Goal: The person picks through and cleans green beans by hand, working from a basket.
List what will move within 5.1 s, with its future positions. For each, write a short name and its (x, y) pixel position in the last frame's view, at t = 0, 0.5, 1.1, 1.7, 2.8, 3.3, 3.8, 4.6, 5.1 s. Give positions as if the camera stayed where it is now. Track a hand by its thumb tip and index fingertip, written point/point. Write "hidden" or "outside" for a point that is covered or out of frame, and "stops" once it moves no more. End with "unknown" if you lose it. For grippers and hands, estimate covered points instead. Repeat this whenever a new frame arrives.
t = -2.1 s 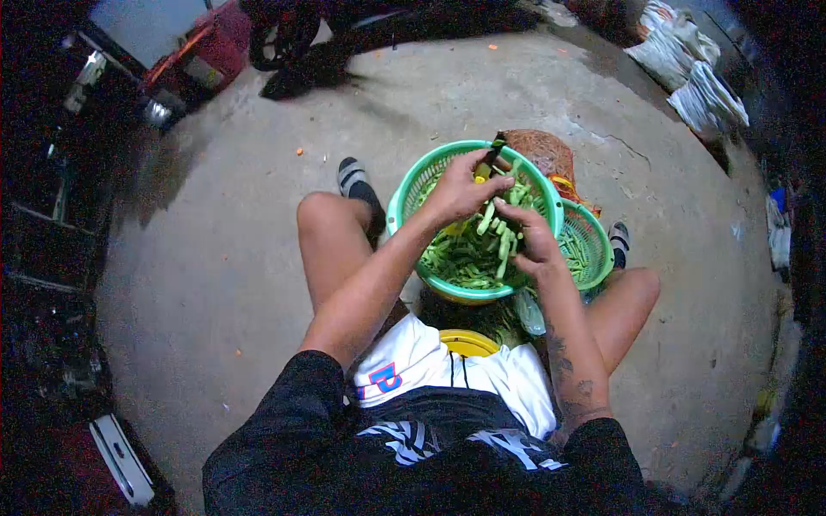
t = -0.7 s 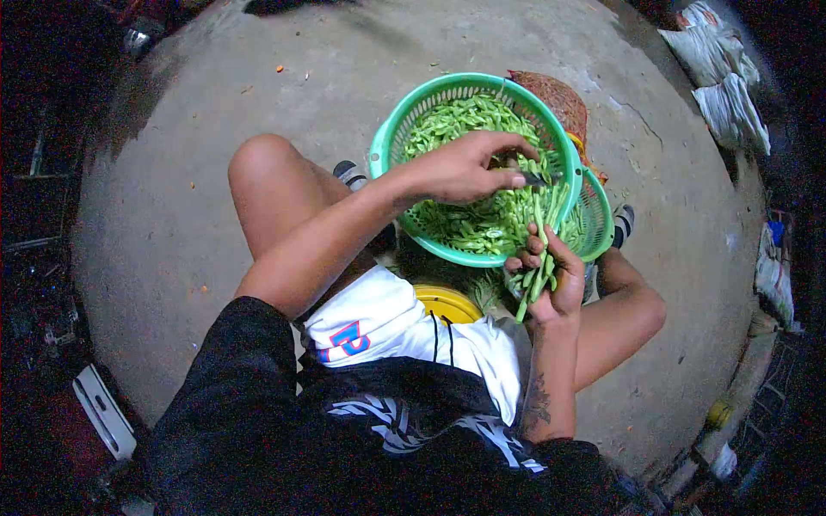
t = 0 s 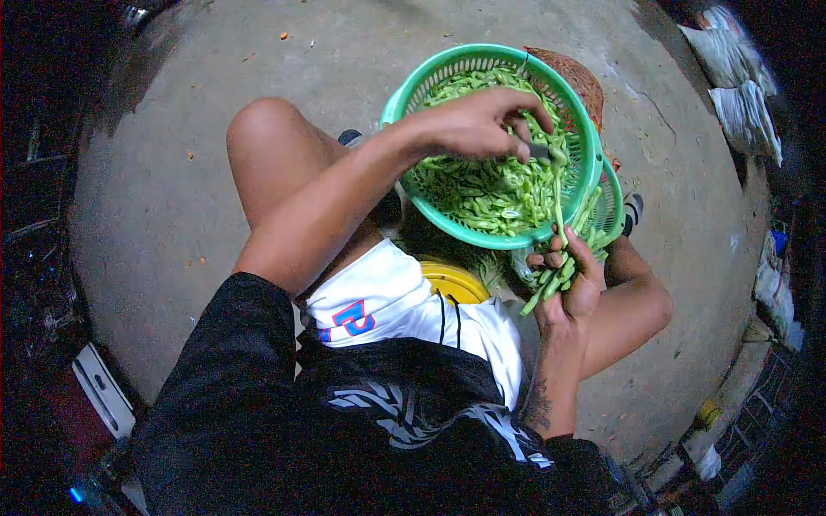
small knife with yellow handle: (533, 150) (545, 183) (543, 155) (533, 139) (536, 152) (541, 196) (532, 159) (536, 167) (528, 135)
bunch of green beans: (559, 258) (557, 259) (558, 253) (554, 251) (549, 246) (541, 242) (532, 249) (545, 259) (546, 259)
left hand: (525, 156)/(545, 140) (532, 185)/(556, 171) (524, 163)/(549, 147) (520, 155)/(547, 139) (523, 156)/(544, 142) (520, 195)/(547, 182) (525, 167)/(552, 154) (524, 175)/(548, 158) (522, 146)/(544, 130)
right hand: (574, 232)/(562, 228) (574, 225)/(560, 221) (577, 219)/(564, 210) (574, 213)/(563, 210) (567, 205)/(561, 206) (564, 200)/(555, 201) (550, 208)/(530, 203) (568, 219)/(553, 211) (569, 220)/(555, 212)

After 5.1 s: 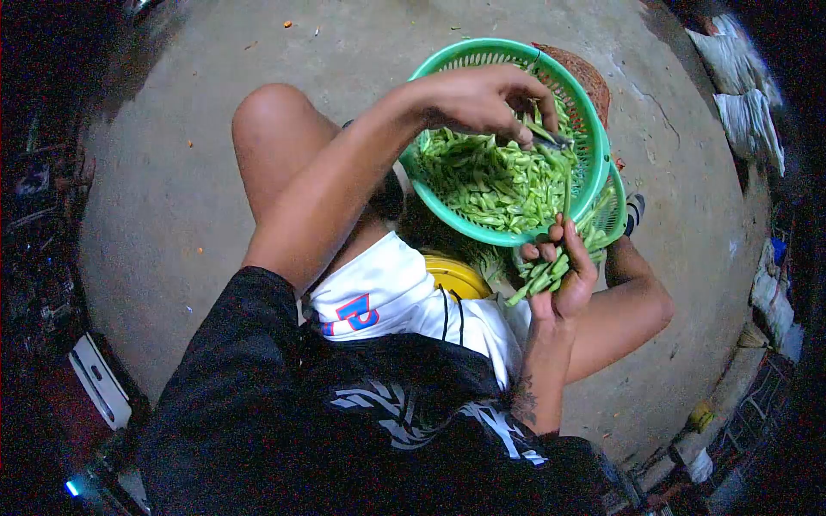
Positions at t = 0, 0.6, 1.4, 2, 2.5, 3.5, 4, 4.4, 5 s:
small knife with yellow handle: (539, 139) (544, 165) (551, 151) (554, 187) (555, 208) (536, 97) (554, 140) (541, 116) (548, 160)
bunch of green beans: (551, 263) (546, 255) (549, 261) (544, 258) (543, 256) (579, 182) (571, 237) (568, 244) (564, 248)
left hand: (533, 150)/(555, 135) (534, 176)/(565, 163) (531, 161)/(551, 145) (535, 185)/(562, 168) (533, 206)/(566, 196) (522, 108)/(544, 82) (537, 152)/(559, 135) (529, 135)/(549, 117) (536, 173)/(561, 152)
right hand: (575, 225)/(561, 216) (570, 216)/(560, 207) (574, 220)/(561, 215) (572, 214)/(559, 210) (570, 213)/(557, 209) (570, 162)/(564, 165) (580, 195)/(575, 194) (578, 209)/(570, 201) (577, 210)/(570, 202)

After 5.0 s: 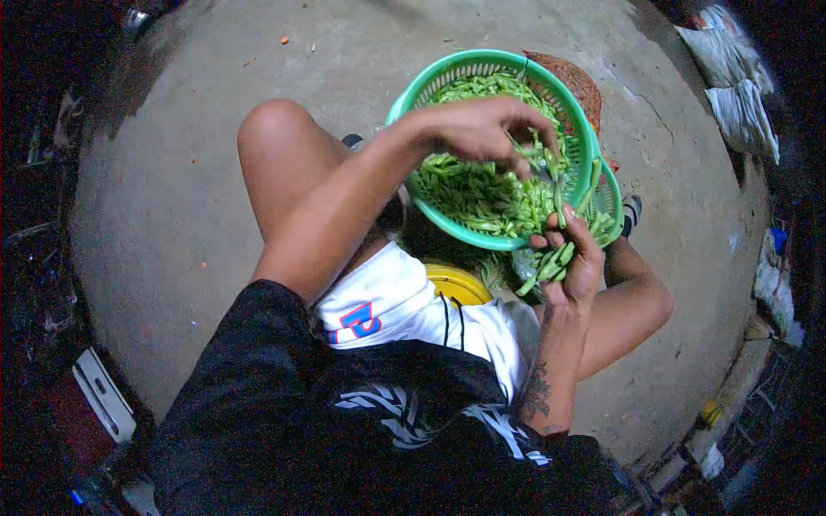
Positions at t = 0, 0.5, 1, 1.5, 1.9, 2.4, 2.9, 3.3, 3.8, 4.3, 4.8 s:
small knife with yellow handle: (538, 168) (535, 155) (541, 164) (550, 189) (550, 163) (542, 153) (542, 163) (542, 166) (538, 139) (549, 192) (537, 153)
bunch of green beans: (558, 252) (557, 245) (552, 252) (550, 252) (543, 257) (552, 266) (554, 276) (559, 279) (559, 278) (552, 276) (550, 277)
left hand: (527, 180)/(550, 159) (523, 165)/(548, 142) (524, 167)/(549, 145) (531, 193)/(560, 173) (534, 170)/(561, 141) (524, 161)/(540, 138) (521, 166)/(542, 146) (528, 172)/(554, 153) (517, 154)/(540, 137) (533, 197)/(559, 177) (527, 163)/(550, 148)
right hand: (569, 214)/(562, 207) (571, 210)/(563, 201) (567, 206)/(555, 206) (570, 205)/(558, 205) (557, 206)/(540, 209) (575, 222)/(551, 217) (575, 233)/(556, 229) (582, 237)/(563, 232) (582, 237)/(565, 230) (577, 230)/(559, 221) (578, 230)/(559, 221)

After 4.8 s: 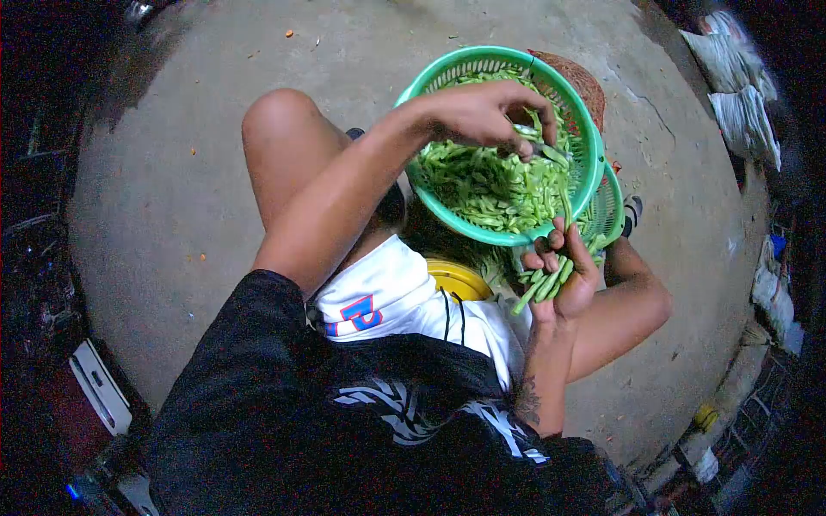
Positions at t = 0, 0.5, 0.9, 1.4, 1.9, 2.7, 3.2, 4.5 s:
small knife with yellow handle: (539, 151) (547, 180) (544, 150) (549, 201) (543, 154) (537, 158) (541, 138) (545, 171)
bunch of green beans: (550, 273) (546, 267) (543, 267) (539, 262) (539, 261) (541, 252) (543, 262) (536, 256)
left hand: (529, 161)/(553, 146) (536, 188)/(558, 170) (531, 164)/(552, 145) (536, 203)/(564, 187) (526, 164)/(544, 150) (528, 167)/(540, 155) (539, 147)/(548, 134) (534, 183)/(556, 172)
right hand: (578, 228)/(560, 219) (573, 222)/(561, 219) (567, 222)/(560, 217) (566, 217)/(561, 214) (568, 213)/(557, 206) (568, 210)/(544, 200) (572, 222)/(549, 208) (562, 211)/(552, 204)

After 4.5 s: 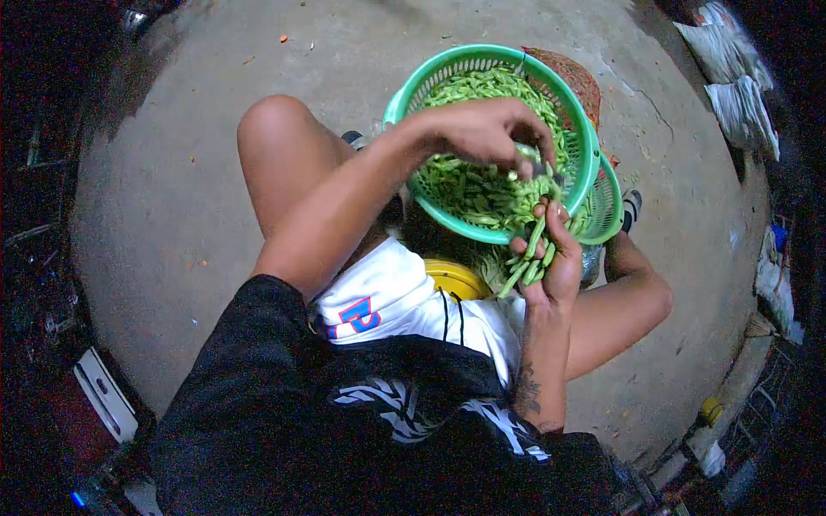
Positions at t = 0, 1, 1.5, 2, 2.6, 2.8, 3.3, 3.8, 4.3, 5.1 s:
small knife with yellow handle: (538, 168) (533, 164) (538, 181) (532, 144) (538, 170) (543, 189) (535, 157) (524, 144) (511, 141) (554, 172)
bunch of green beans: (532, 254) (532, 256) (535, 263) (539, 265) stops
left hand: (527, 181)/(550, 168) (515, 172)/(540, 158) (518, 180)/(542, 171) (507, 147)/(529, 139) (522, 171)/(545, 153) (524, 191)/(548, 168) (519, 160)/(543, 140) (504, 151)/(528, 142) (503, 154)/(517, 137) (546, 175)/(564, 154)
right hand: (556, 208)/(547, 201) (558, 206)/(546, 200) (546, 213)/(529, 209) (554, 220)/(545, 217) (554, 213)/(550, 214) (556, 211)/(550, 211) (558, 212)/(543, 211) (567, 220)/(552, 214) stops

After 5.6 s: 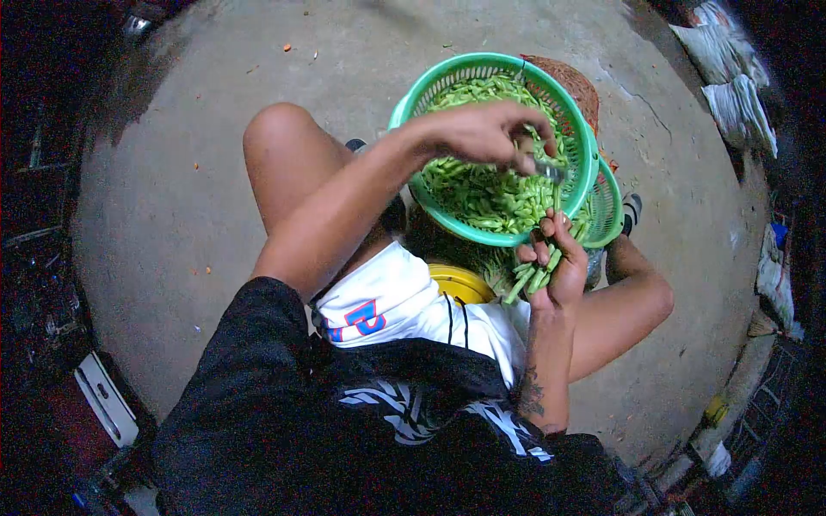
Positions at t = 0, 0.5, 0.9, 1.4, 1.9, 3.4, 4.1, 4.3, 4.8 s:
small knife with yellow handle: (543, 169) (546, 192) (539, 155) (537, 166) (536, 153) (533, 151) (543, 195) (542, 193) (539, 166)
left hand: (532, 175)/(546, 158) (533, 194)/(551, 180) (527, 165)/(542, 153) (524, 169)/(537, 160) (524, 160)/(541, 149) (514, 161)/(539, 146) (533, 196)/(561, 166) (530, 194)/(559, 166) (529, 176)/(548, 158)
right hand: (564, 218)/(551, 211) (558, 218)/(550, 205) (556, 215)/(546, 197) (545, 195)/(521, 189) (558, 208)/(534, 203) (563, 218)/(549, 210) (563, 210)/(550, 208) stops

